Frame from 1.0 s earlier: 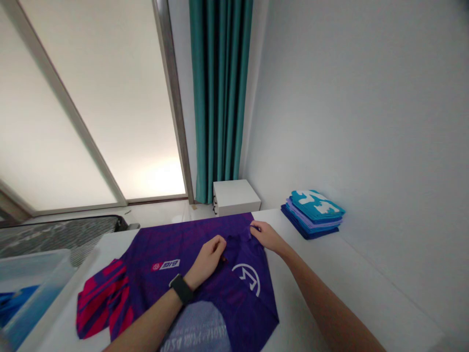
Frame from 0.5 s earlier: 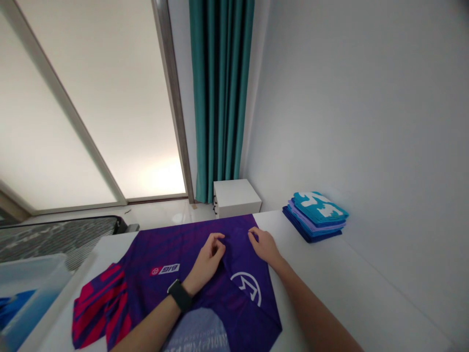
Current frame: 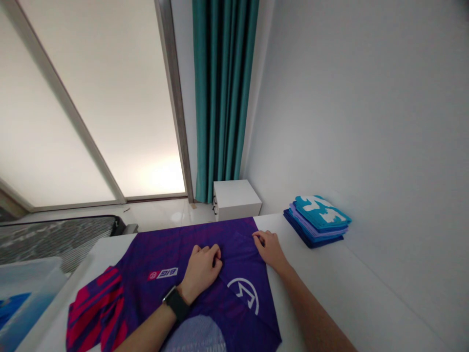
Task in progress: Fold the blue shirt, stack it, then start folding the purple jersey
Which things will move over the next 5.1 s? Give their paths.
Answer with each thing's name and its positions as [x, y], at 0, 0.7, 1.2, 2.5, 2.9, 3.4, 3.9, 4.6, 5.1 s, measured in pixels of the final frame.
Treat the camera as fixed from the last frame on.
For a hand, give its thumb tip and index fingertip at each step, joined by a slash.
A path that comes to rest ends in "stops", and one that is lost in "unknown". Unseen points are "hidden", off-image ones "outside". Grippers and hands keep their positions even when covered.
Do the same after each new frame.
left hand: [216, 258]/[219, 260] [228, 238]/[233, 236] [232, 230]/[234, 229] [231, 232]/[236, 230] [233, 230]/[237, 228] [241, 245]/[245, 233] [219, 258]/[222, 262] [211, 262]/[213, 269] [209, 262]/[210, 267]
right hand: [256, 237]/[252, 237] [262, 231]/[255, 231] [258, 238]/[252, 236] [260, 241]/[263, 244] [263, 237]/[262, 241] [243, 268]/[242, 246] [243, 269]/[241, 246] [253, 274]/[244, 257] [253, 302]/[246, 271]

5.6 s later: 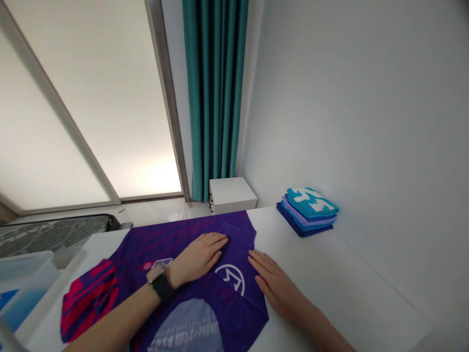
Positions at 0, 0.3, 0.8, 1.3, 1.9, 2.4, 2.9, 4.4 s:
purple jersey with red striped sleeve: [185, 274] [184, 272] [185, 273] [185, 274] [191, 282] [192, 287] [190, 288] [186, 290]
left hand: [220, 252]/[231, 242] [250, 257]/[257, 245] [251, 249]/[254, 235] [223, 263]/[227, 242] [172, 283]/[180, 256] [163, 296]/[173, 266] [175, 323]/[183, 281] [76, 291]/[81, 295]
right hand: [257, 278]/[246, 259] [252, 295]/[243, 265] [253, 306]/[244, 270] [245, 274]/[241, 254] [218, 283]/[215, 256] [221, 280]/[216, 256] [203, 324]/[197, 283] [132, 341]/[114, 334]

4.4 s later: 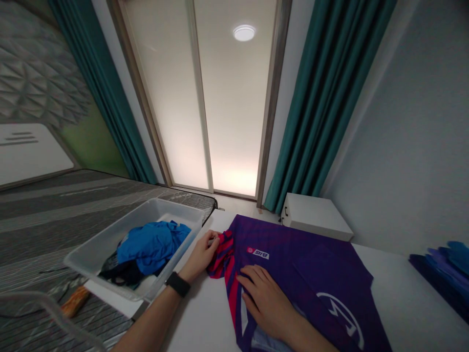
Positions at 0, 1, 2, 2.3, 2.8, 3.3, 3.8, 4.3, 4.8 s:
left hand: [219, 238]/[220, 242] [218, 240]/[232, 232] [228, 248]/[227, 255] [229, 243]/[235, 246] [242, 238]/[251, 237] [232, 231]/[234, 233] [231, 230]/[235, 229] [226, 235]/[235, 228] [225, 231]/[230, 229]
right hand: [246, 295]/[235, 281] [252, 280]/[244, 273] [262, 260]/[256, 261] [268, 246]/[273, 256] [270, 257]/[261, 261] [264, 265]/[252, 263] [260, 254]/[253, 255] [249, 297]/[239, 294] [230, 333]/[221, 299]

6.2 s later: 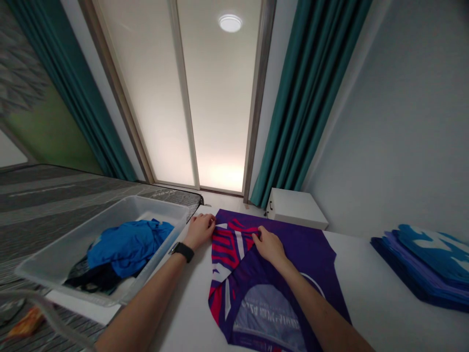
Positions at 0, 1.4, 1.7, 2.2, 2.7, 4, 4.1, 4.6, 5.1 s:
left hand: [214, 221]/[215, 222] [214, 221]/[217, 219] [212, 224]/[216, 222] [222, 235]/[222, 236] [209, 283]/[208, 290] [202, 288]/[200, 291] [200, 288]/[198, 294] [205, 228]/[211, 222] [212, 225]/[217, 224]
right hand: [255, 235]/[257, 235] [260, 237]/[254, 234] [269, 230]/[261, 228] [261, 227]/[260, 228] [257, 228]/[256, 226] [262, 251]/[265, 253] [262, 249]/[263, 252] [258, 226]/[253, 225] [240, 222]/[239, 222]

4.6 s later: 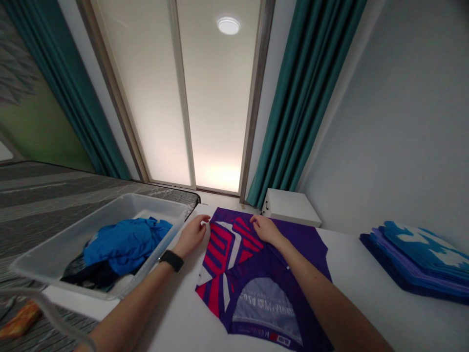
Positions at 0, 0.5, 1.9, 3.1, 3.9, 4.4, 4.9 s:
purple jersey with red striped sleeve: [262, 269] [263, 269] [264, 269] [263, 269] [262, 268] [266, 280] [265, 279]
left hand: [204, 225]/[210, 220] [211, 223]/[215, 222] [213, 250]/[212, 253] [199, 279]/[196, 286] [237, 262]/[241, 241] unknown
right hand: [255, 223]/[250, 223] [237, 220]/[237, 220] [259, 234]/[251, 226] [270, 238]/[261, 241] [259, 247]/[255, 232] [263, 261]/[258, 244] [243, 226]/[239, 228]

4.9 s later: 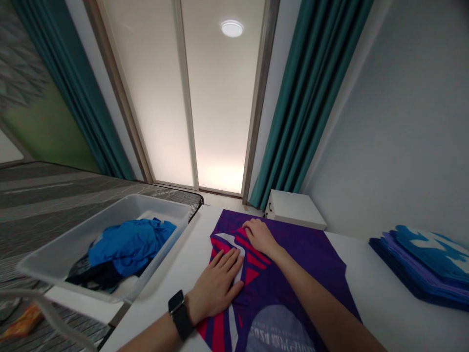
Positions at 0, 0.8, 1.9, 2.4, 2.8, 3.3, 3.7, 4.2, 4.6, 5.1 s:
left hand: [243, 283]/[248, 258] [215, 235]/[220, 227] [217, 233]/[218, 234] [217, 233]/[221, 234] [210, 240]/[219, 235] [212, 238]/[218, 235] [213, 235]/[218, 233] [212, 234]/[217, 233] [211, 232]/[212, 238] [213, 229]/[212, 240]
right hand: [247, 228]/[243, 230] [238, 224]/[237, 225] [248, 240]/[240, 221] [251, 245]/[243, 228] [242, 249]/[235, 247] [203, 325]/[207, 311] [201, 317]/[206, 318] [201, 325]/[205, 323] [253, 252]/[252, 257] [265, 256]/[265, 260]

